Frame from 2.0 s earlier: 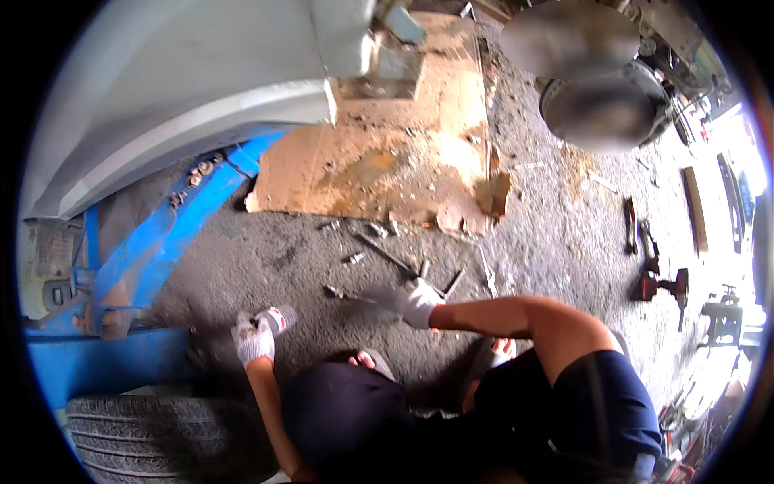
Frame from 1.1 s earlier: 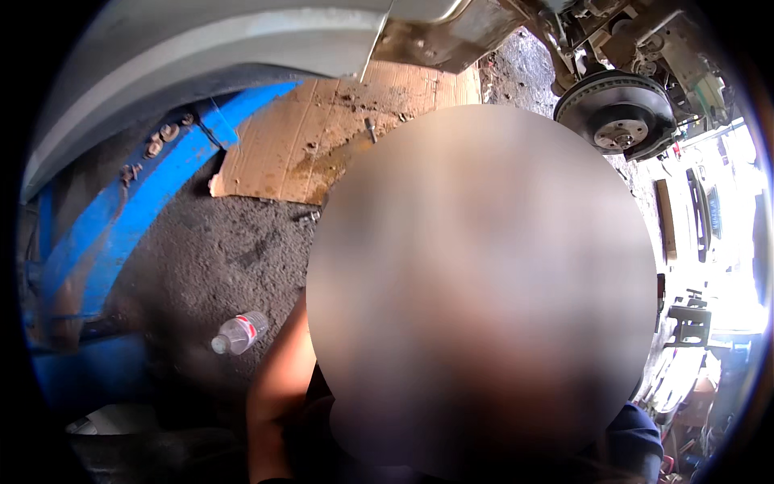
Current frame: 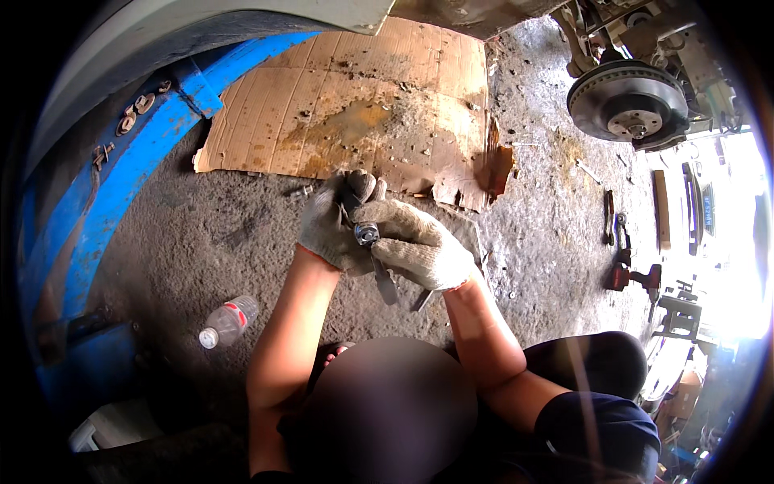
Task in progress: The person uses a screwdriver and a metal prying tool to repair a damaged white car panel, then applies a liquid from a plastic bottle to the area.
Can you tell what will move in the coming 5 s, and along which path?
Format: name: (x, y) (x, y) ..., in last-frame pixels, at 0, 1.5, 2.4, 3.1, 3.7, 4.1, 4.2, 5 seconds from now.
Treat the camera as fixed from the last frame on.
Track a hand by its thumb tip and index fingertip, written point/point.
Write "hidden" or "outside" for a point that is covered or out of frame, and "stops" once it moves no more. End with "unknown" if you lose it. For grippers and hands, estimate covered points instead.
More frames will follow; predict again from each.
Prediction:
ratchet wrench with black screwdriver attachment: (366, 235) (430, 82) (414, 75) (389, 98) (367, 100) (369, 96) (386, 91) (370, 84)
left hand: (347, 170)/(359, 187) (416, 154)/(424, 118) (368, 117)/(360, 113) (300, 201)/(296, 199) (463, 366)/(445, 389) (487, 325)/(486, 339) (500, 315)/(498, 331) (524, 297)/(522, 307)
right hand: (376, 251)/(360, 217) (421, 75)/(414, 76) (409, 43)/(406, 69) (433, 64)/(419, 72) (421, 72)/(402, 68) (409, 58)/(378, 50) (423, 71)/(403, 50) (415, 63)/(404, 62)

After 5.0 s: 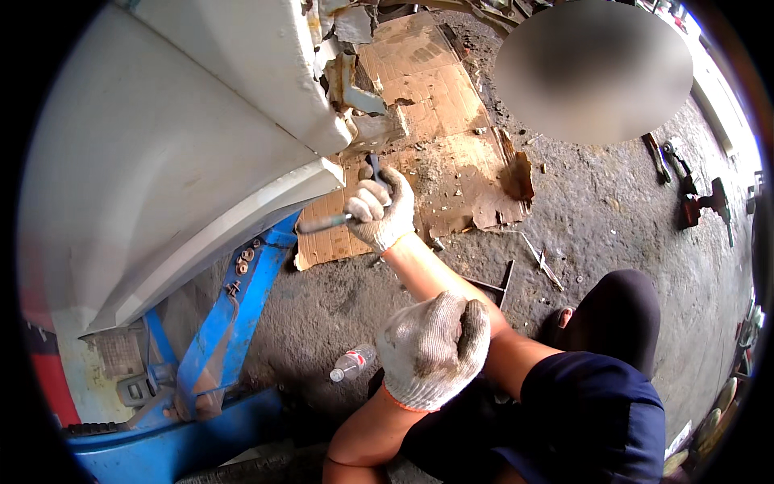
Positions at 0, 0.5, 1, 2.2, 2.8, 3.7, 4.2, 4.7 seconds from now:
left hand: (469, 307)/(464, 314) (474, 310)/(468, 317) (473, 312)/(468, 317) (340, 226)/(329, 217) (370, 221)/(361, 227) (340, 229)/(326, 218) (421, 215)/(408, 201) (387, 225)/(368, 212)
right hand: (387, 166)/(376, 176) (360, 183)/(367, 184) (381, 162)/(373, 178) (373, 172)/(367, 182) (374, 221)/(381, 177) (371, 168)/(357, 171) (353, 187)/(375, 166) (371, 178)/(367, 169)

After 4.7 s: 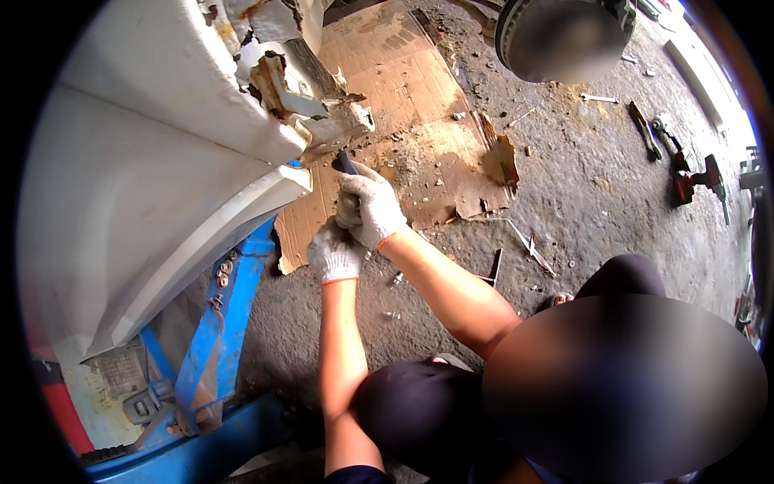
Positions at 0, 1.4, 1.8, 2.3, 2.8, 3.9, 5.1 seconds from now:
ratchet wrench with black screwdriver attachment: (350, 194) (340, 198) (346, 208) (344, 207) (339, 203) (326, 205) (340, 194)
left hand: (364, 223)/(344, 211) (430, 362)/(410, 337) (437, 322)/(432, 296) (434, 297)/(428, 272) (338, 228)/(324, 217) (305, 236)/(290, 216) (272, 276)/(279, 258)
right hand: (339, 179)/(335, 169) (334, 189)/(345, 165) (346, 176)/(332, 171) (351, 174)/(328, 168) (348, 171)/(331, 154) (338, 170)/(323, 171) (333, 176)/(321, 180)

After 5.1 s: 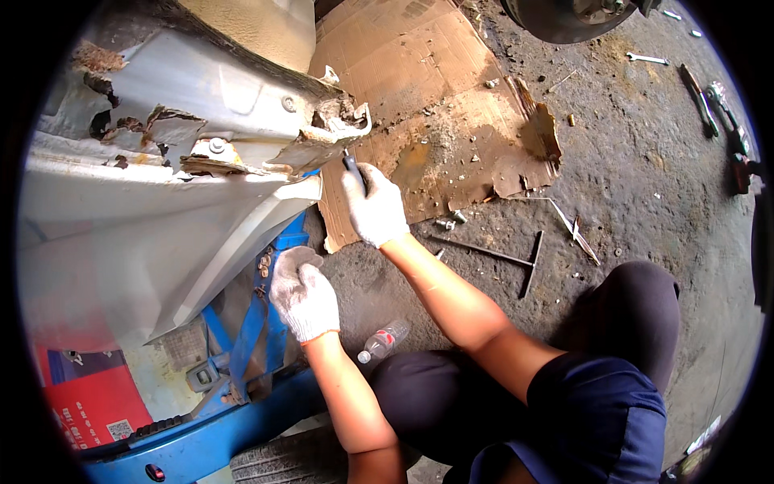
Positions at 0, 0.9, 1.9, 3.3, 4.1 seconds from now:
ratchet wrench with black screwdriver attachment: (360, 191) (353, 216) (359, 204) (364, 181) (359, 195)
left hand: (299, 276)/(305, 260) (286, 275)/(291, 266) (276, 270)/(269, 258) (358, 229)/(336, 206) (318, 154)/(333, 149)
right hand: (349, 176)/(342, 178) (361, 161)/(341, 181) (383, 152)/(357, 169) (354, 173)/(355, 181) (348, 205)/(359, 190)

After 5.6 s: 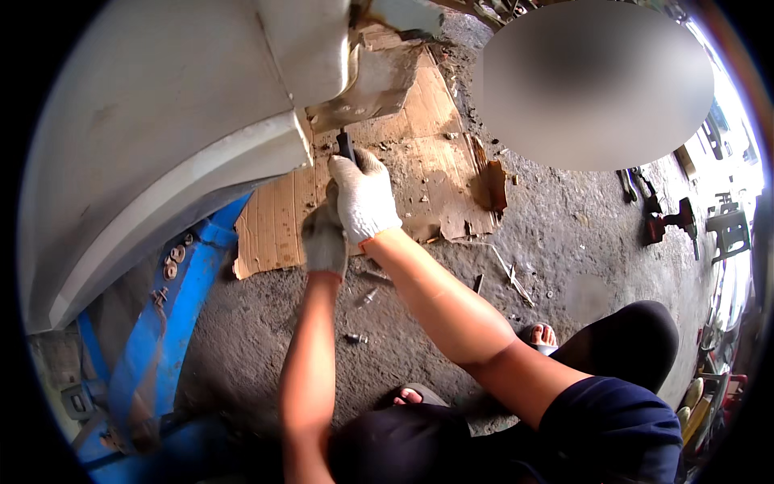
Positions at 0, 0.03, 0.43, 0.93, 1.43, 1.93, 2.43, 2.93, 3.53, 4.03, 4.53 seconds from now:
ratchet wrench with black screwdriver attachment: (348, 169) (351, 170) (356, 195) (356, 172) (356, 195) (342, 178) (340, 193) (336, 176) (375, 181) (355, 193) (341, 194)
left hand: (326, 196)/(339, 198) (333, 192)/(354, 192) (291, 214)/(298, 220) (352, 205)/(362, 206) (280, 208)/(281, 208) (377, 189)/(392, 205) (289, 226)/(293, 230) (368, 209)/(382, 211) (459, 176)/(466, 179) (312, 218)/(327, 220) (332, 210)/(352, 218)
right hand: (337, 160)/(334, 166) (337, 163)/(338, 167) (371, 146)/(350, 156) (341, 154)/(344, 165) (375, 152)/(354, 154) (326, 169)/(346, 174) (357, 144)/(330, 159) (315, 161)/(329, 164) (344, 184)/(368, 165) (360, 152)/(342, 167) (341, 147)/(325, 164)

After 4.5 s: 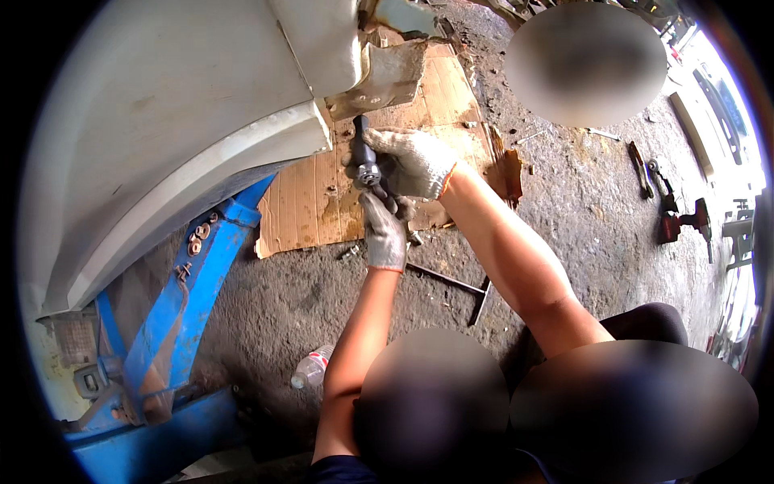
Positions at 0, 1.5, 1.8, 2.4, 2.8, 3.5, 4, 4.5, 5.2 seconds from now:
ratchet wrench with black screwdriver attachment: (369, 173) (336, 184) (360, 183) (335, 194) (351, 179) (335, 179) (334, 177) (337, 176) (329, 171)
left hand: (360, 188)/(379, 196) (348, 179)/(333, 176) (326, 168)/(349, 152) (318, 161)/(328, 167) (326, 145)/(341, 158) (305, 151)/(328, 139) (297, 153)/(326, 147) (320, 149)/(336, 150) (324, 150)/(341, 149)
right hand: (370, 128)/(355, 144) (412, 217)/(416, 228) (408, 217)/(410, 227) (402, 203)/(407, 214) (343, 139)/(329, 153) (336, 144)/(329, 153) (331, 149)/(320, 159) (330, 141)/(315, 157) (352, 137)/(339, 148)

